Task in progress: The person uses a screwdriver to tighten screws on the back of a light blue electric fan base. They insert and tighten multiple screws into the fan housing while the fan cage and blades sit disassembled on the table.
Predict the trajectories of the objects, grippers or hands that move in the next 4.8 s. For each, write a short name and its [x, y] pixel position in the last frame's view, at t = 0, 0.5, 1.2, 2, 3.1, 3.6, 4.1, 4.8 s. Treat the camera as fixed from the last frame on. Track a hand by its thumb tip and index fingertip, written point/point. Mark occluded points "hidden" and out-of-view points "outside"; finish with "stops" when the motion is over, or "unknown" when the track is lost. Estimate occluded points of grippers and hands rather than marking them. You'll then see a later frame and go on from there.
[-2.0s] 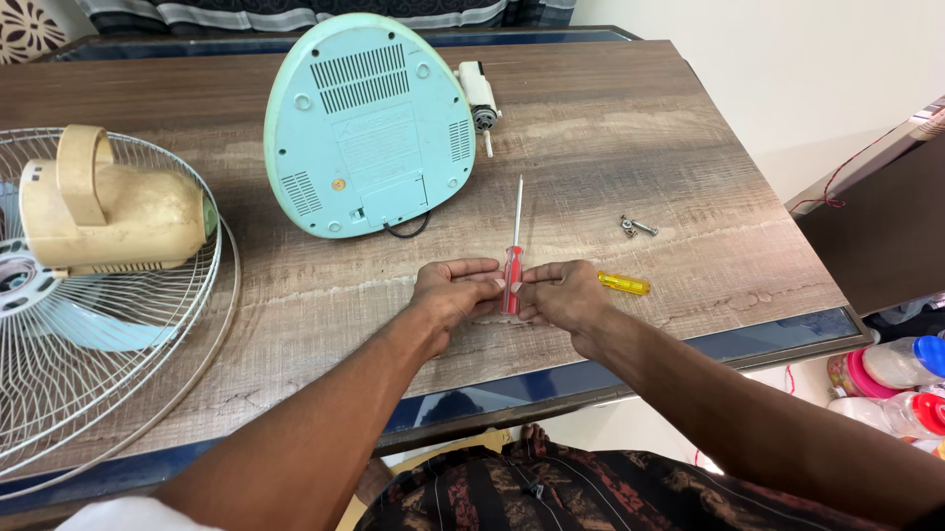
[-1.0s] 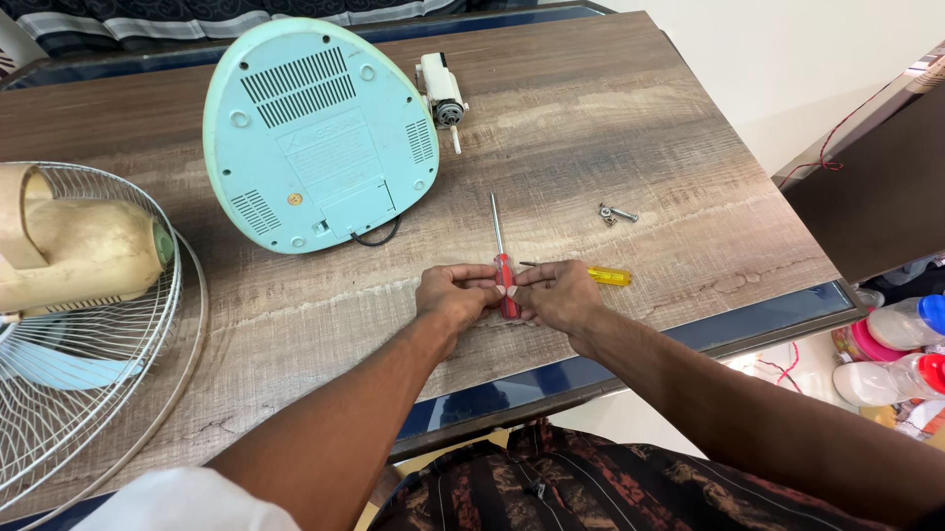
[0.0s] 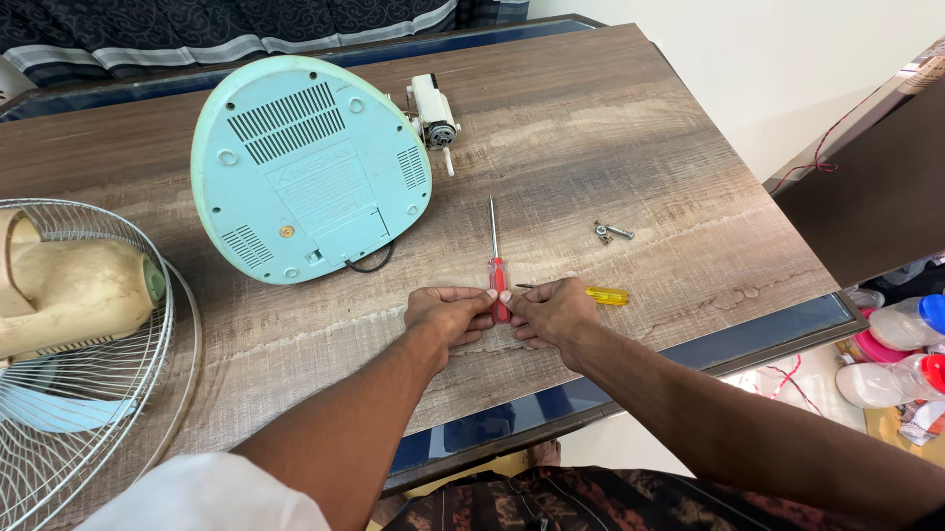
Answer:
red-handled screwdriver: [496, 260] [500, 257] [523, 244] stops
small metal screw: hidden hidden hidden hidden hidden [607, 250] [591, 242] [599, 230]
left hand: [493, 299]/[487, 301] [493, 293]/[488, 298] [561, 248]/[551, 247] [607, 256]/[595, 251] [600, 258]/[595, 256] [605, 250]/[598, 254] [588, 238]/[586, 252] [599, 234]/[591, 235]
right hand: [502, 300]/[515, 315] [506, 295]/[519, 315] [586, 258]/[587, 258] [615, 255]/[608, 245] [615, 258]/[617, 257] [620, 250]/[616, 259] [607, 245]/[602, 241] [607, 225]/[601, 240]

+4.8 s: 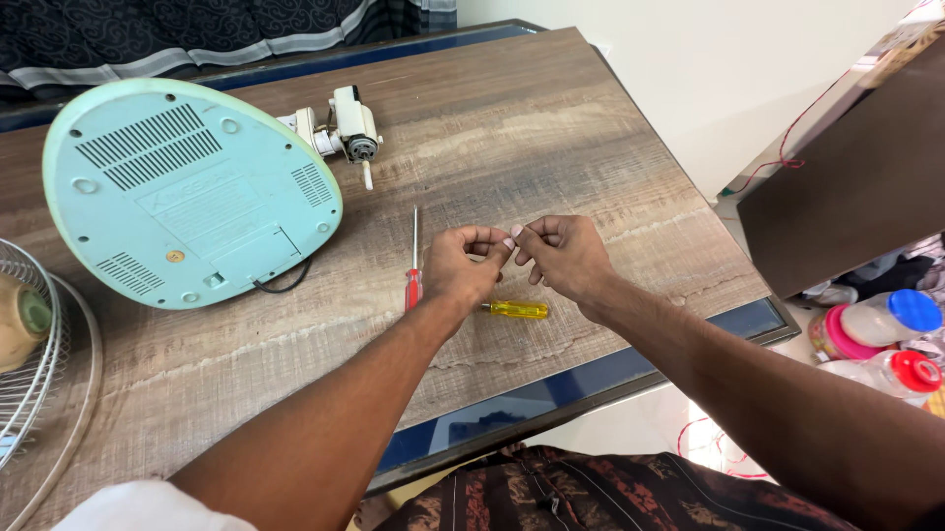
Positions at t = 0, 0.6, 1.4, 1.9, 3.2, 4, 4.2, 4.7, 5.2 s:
small metal screw: [512, 239] [448, 224] [330, 262] [263, 307] [275, 306] [293, 317] [290, 301] [229, 286] [235, 280]
left hand: [511, 244]/[506, 243] [447, 219]/[449, 241] [323, 266]/[329, 255] [249, 304]/[267, 312] [262, 303]/[282, 315] [282, 313]/[299, 327] [277, 300]/[296, 322] [216, 289]/[237, 299] [221, 286]/[242, 284]
right hand: [518, 234]/[517, 249] [450, 235]/[456, 233] [332, 259]/[338, 275] [265, 326]/[279, 308] [279, 323]/[298, 308] [294, 331]/[307, 316] [292, 315]/[309, 307] [231, 297]/[253, 295] [233, 290]/[259, 297]

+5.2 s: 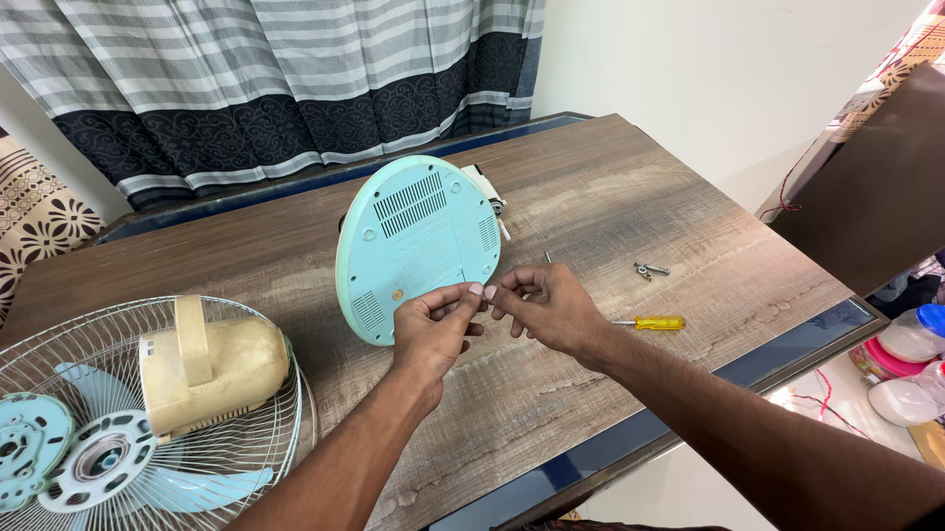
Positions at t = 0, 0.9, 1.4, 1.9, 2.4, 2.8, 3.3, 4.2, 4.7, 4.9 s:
small metal screw: [483, 291] [493, 287] [499, 291] [496, 290] [492, 294] [498, 291] [498, 290] [505, 288] [472, 298] [458, 301]
left hand: [479, 293]/[481, 295] [488, 290]/[494, 294] [494, 296]/[497, 296] [490, 294]/[490, 297] [487, 296]/[487, 301] [464, 291]/[473, 303] [461, 294]/[455, 299] [380, 299]/[331, 317] [374, 303]/[343, 285] [375, 318]/[344, 284]
right hand: [490, 296]/[495, 305] [504, 292]/[505, 295] [507, 291]/[511, 302] [505, 293]/[509, 300] [503, 304]/[505, 300] [508, 300]/[511, 300] [510, 301]/[510, 297] [514, 302]/[515, 298] [479, 311]/[481, 308] [466, 315]/[467, 311]

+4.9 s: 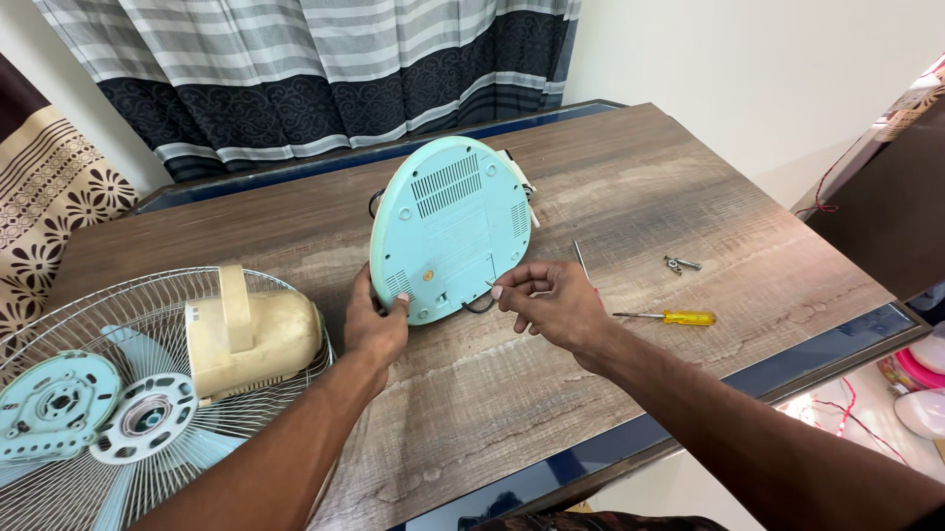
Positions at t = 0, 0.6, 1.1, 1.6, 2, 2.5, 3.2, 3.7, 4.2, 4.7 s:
small metal screw: [490, 285] [496, 290] [504, 297] [502, 297] [496, 295] [489, 297] [479, 302] stops
left hand: [406, 297]/[377, 263] [420, 310]/[399, 302] [426, 310]/[402, 297] [425, 319]/[400, 293] [422, 321]/[398, 294] [421, 318]/[398, 294] [409, 290]/[392, 279] stops
right hand: [498, 299]/[498, 295] [501, 301]/[503, 302] [508, 307]/[510, 307] [508, 308]/[512, 307] [503, 307]/[504, 303] [499, 312]/[499, 305] [481, 313]/[487, 310] [478, 317]/[484, 310] [481, 307]/[490, 300] [481, 309]/[486, 304]

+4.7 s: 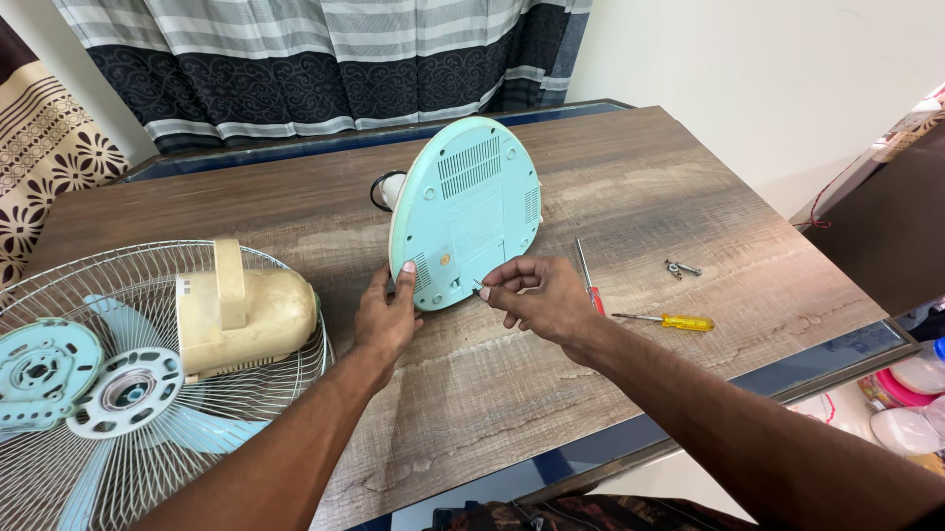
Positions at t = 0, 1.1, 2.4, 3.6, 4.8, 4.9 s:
light blue fan base: [465, 212] [466, 214] [466, 183] [471, 172] stops
small metal screw: [480, 286] [475, 293] [448, 278] [432, 264] hidden hidden
left hand: [411, 269]/[394, 267] [411, 272]/[396, 265] [397, 246]/[395, 245] [404, 227]/[416, 242] [409, 232]/[416, 242] [410, 233]/[416, 242]
right hand: [483, 297]/[488, 292] [480, 302]/[487, 298] [452, 290]/[455, 284] [438, 276]/[440, 275] stops

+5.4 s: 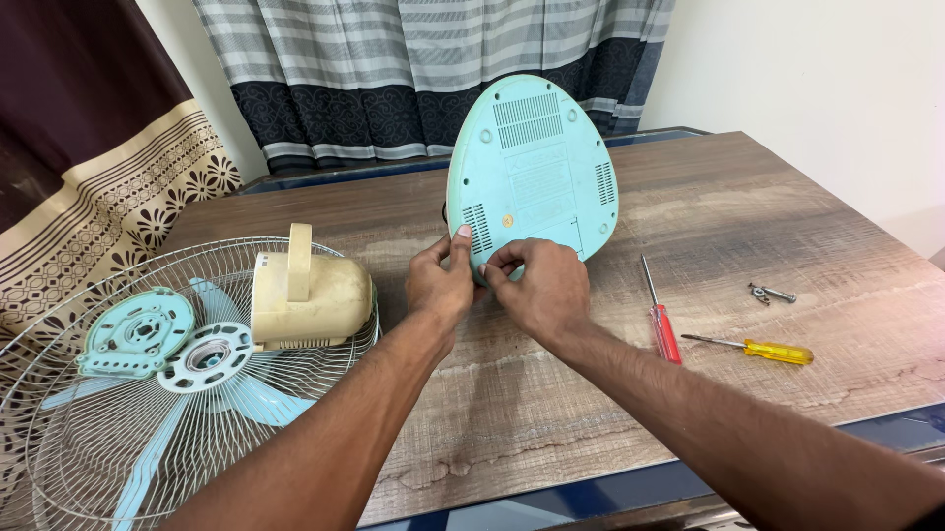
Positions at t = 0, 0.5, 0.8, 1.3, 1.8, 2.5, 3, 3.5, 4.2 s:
light blue fan base: [533, 177] [536, 183] [541, 196] [555, 207] [559, 208] [554, 210] stops
left hand: [467, 232]/[471, 243] [475, 237]/[467, 246] [483, 248]/[469, 248] [501, 254]/[489, 250] [507, 252]/[495, 249] [502, 262]/[486, 258] [504, 260]/[490, 255] [502, 264]/[489, 257] [497, 271]/[484, 260]
right hand: [485, 273]/[494, 271] [492, 278]/[500, 284] [494, 285]/[504, 308] [509, 297]/[504, 312] [509, 300]/[517, 293] [510, 297]/[500, 310] [506, 303]/[515, 300] [506, 301]/[511, 306] [504, 297]/[501, 307]

